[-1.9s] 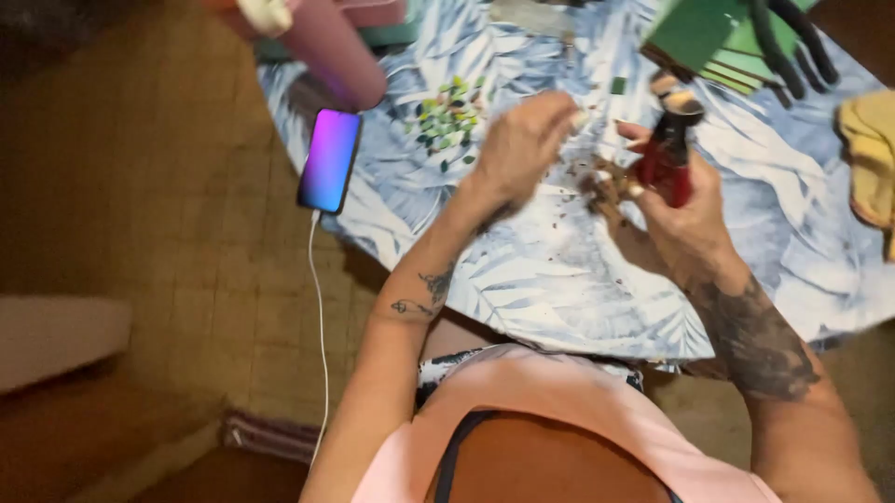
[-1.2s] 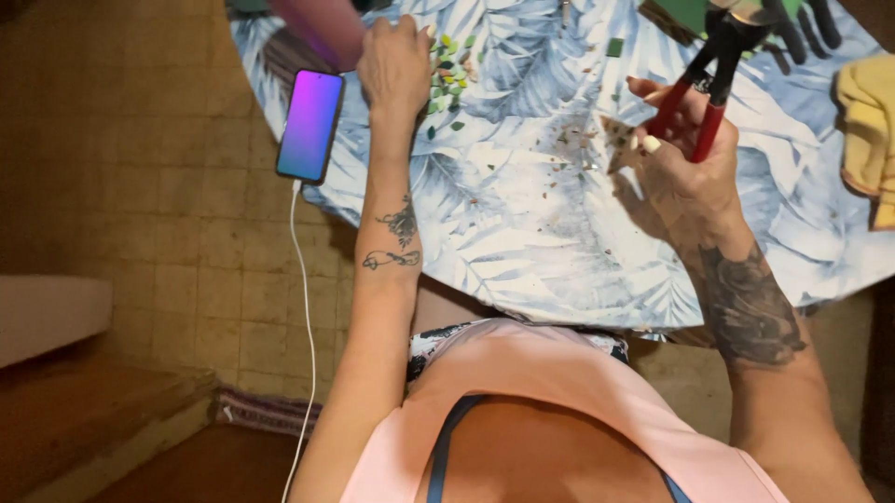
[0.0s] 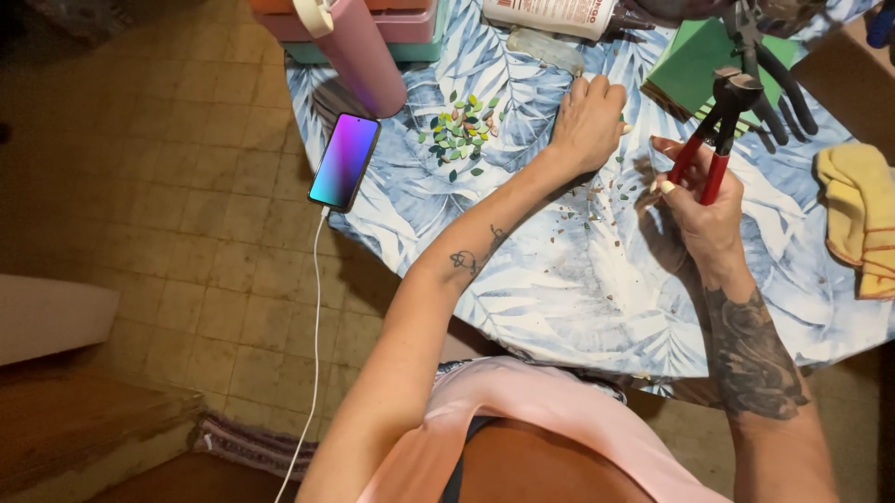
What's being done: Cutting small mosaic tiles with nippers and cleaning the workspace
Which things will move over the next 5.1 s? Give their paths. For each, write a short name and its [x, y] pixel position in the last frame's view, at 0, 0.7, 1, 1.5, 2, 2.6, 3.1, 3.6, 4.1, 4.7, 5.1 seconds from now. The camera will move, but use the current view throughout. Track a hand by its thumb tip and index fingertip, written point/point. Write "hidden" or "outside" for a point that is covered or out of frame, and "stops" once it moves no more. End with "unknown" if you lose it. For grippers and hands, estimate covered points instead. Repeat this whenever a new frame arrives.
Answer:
red-handled tile nippers: [717, 126] [686, 131] [647, 137] [632, 147] [629, 149] [628, 156] stops
small dark green tile: hidden hidden [590, 109] [586, 118] [586, 122] [586, 129] [589, 132] hidden hidden hidden [589, 134]
left hand: [624, 125]/[615, 105] [613, 125]/[618, 118] [578, 117]/[591, 99] [576, 116]/[584, 101] [579, 118]/[587, 105] [578, 117]/[578, 130] [580, 127]/[583, 138] [583, 129]/[582, 144] [575, 140]/[587, 147] [584, 135]/[583, 150] [581, 133]/[582, 149]
right hand: [663, 178]/[666, 146] [672, 161]/[670, 165] [668, 173]/[664, 142] [654, 180]/[654, 148] [647, 182]/[649, 150] [654, 188]/[653, 158] [647, 194]/[654, 155] [654, 186]/[657, 161] [649, 197]/[653, 154] [652, 191]/[652, 160] [652, 185]/[654, 161]

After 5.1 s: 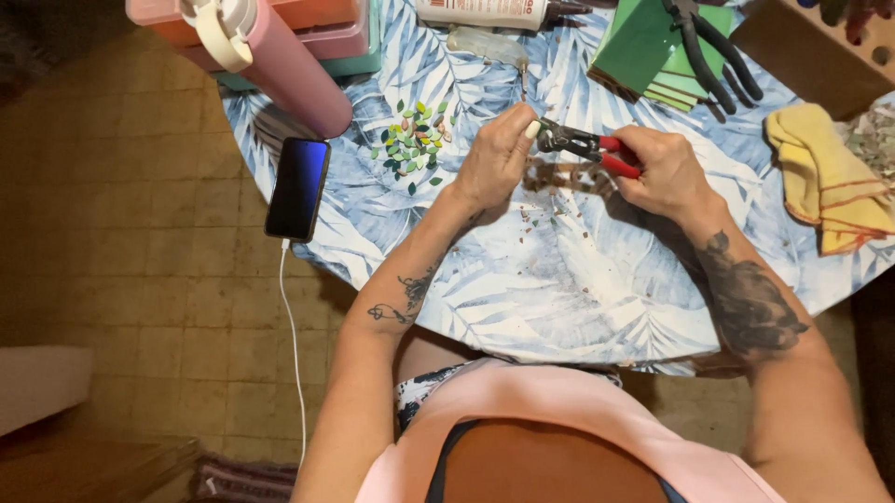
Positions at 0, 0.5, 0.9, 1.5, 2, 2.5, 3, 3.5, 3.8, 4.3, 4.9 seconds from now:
left hand: [532, 128]/[535, 144] [531, 136]/[532, 148] [536, 130]/[538, 139] [535, 123]/[534, 143] [536, 131]/[530, 147] [530, 128]/[517, 144] [529, 126]/[522, 138] [532, 127]/[520, 139] [532, 127]/[521, 140] [532, 129]/[529, 145] [532, 129]/[530, 145]
right hand: [611, 170]/[610, 146] [609, 186]/[605, 141] [611, 178]/[608, 143] [625, 172]/[623, 149] [621, 171]/[620, 137] [604, 183]/[602, 149] [599, 185]/[594, 151] [597, 187]/[593, 148] [603, 185]/[595, 160] [602, 192]/[597, 150] [609, 180]/[607, 153]

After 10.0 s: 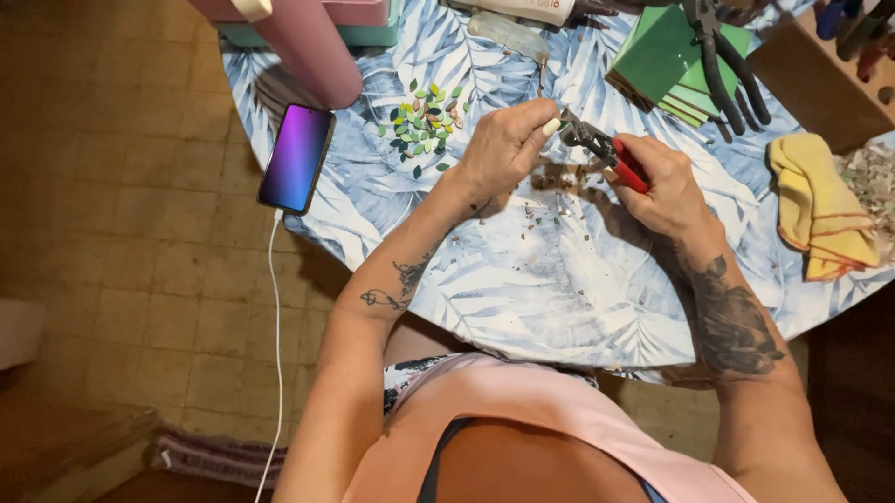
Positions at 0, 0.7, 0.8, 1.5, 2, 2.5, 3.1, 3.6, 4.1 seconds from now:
red-handled tile nippers: [603, 147] [600, 148] [599, 148] [599, 150] [598, 145] [599, 146] [598, 148] [640, 127] [660, 132]
small dark green tile: [562, 126] hidden hidden hidden hidden hidden hidden [571, 126] [596, 142]
left hand: [549, 122]/[555, 133] [553, 126]/[553, 135] [551, 123]/[554, 134] [553, 122]/[553, 138] [551, 117]/[549, 136] [554, 118]/[552, 135] [550, 120]/[553, 139] [561, 126]/[560, 145] [585, 152]/[596, 163]
right hand: [614, 185]/[610, 145] [614, 180]/[612, 144] [613, 184]/[611, 142] [617, 186]/[611, 151] [613, 182]/[611, 144] [613, 184]/[613, 143] [619, 182]/[617, 156] [620, 158]/[625, 128] [611, 172]/[618, 140]

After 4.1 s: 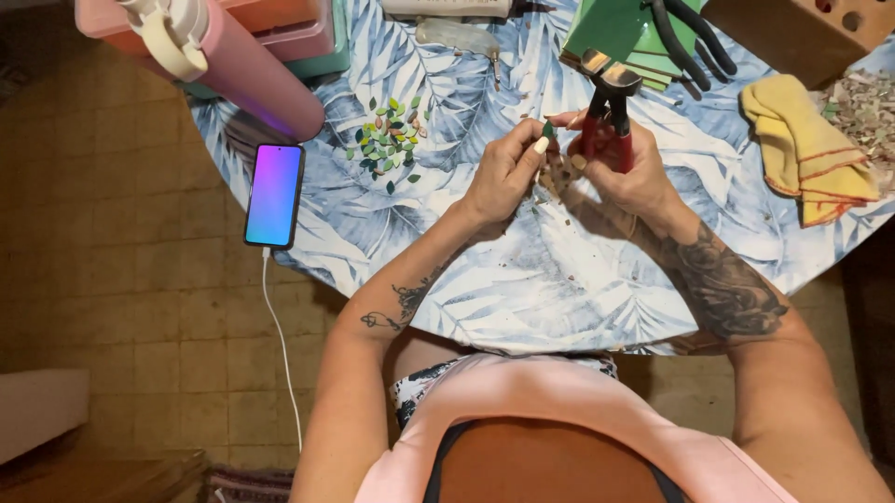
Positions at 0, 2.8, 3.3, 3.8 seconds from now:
red-handled tile nippers: [608, 109] [668, 195] [646, 204] [633, 202]
left hand: [539, 141]/[553, 150] [378, 82]/[383, 65] unknown
right hand: [568, 156]/[569, 124] [631, 249]/[625, 212] [617, 253]/[609, 220] [609, 250]/[601, 213]

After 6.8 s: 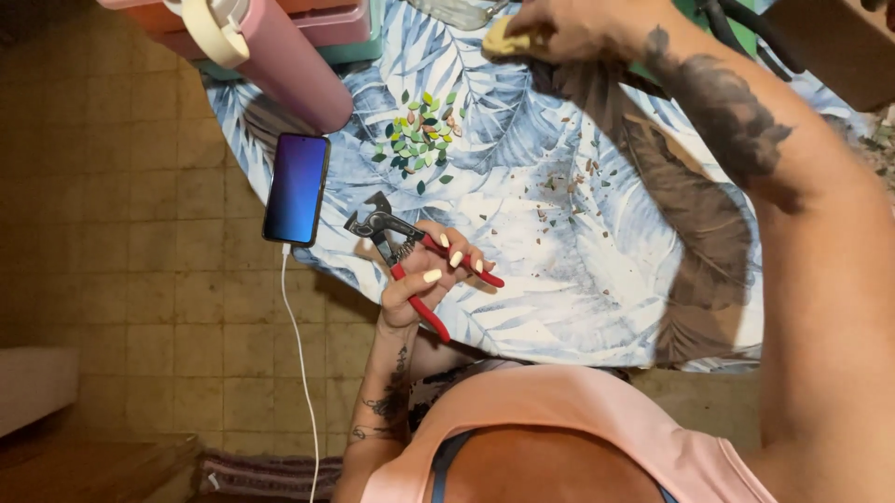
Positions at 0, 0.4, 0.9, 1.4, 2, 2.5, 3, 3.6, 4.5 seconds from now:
red-handled tile nippers: [400, 245] [404, 245] [397, 250] [401, 247] [409, 249] [414, 243] [413, 243] [418, 237] [429, 248]
yellow cloth: [509, 39] [477, 37] [482, 79] [553, 186] [572, 71] [651, 91] [639, 140] [616, 143] [762, 107]
left hand: [437, 275]/[446, 247] [441, 275]/[452, 249] [433, 282]/[444, 255] [434, 290]/[444, 249] [443, 277]/[451, 255] [448, 279]/[455, 252] [446, 278]/[452, 248] [451, 275]/[459, 248] [460, 279]/[467, 251]
right hand: [539, 49]/[505, 35] [507, 43]/[472, 38] [508, 83]/[464, 75] [572, 204]/[524, 188] [561, 130]/[564, 82] [657, 121]/[641, 92] [679, 148]/[633, 123] [638, 145]/[601, 144] [810, 137]/[773, 97]

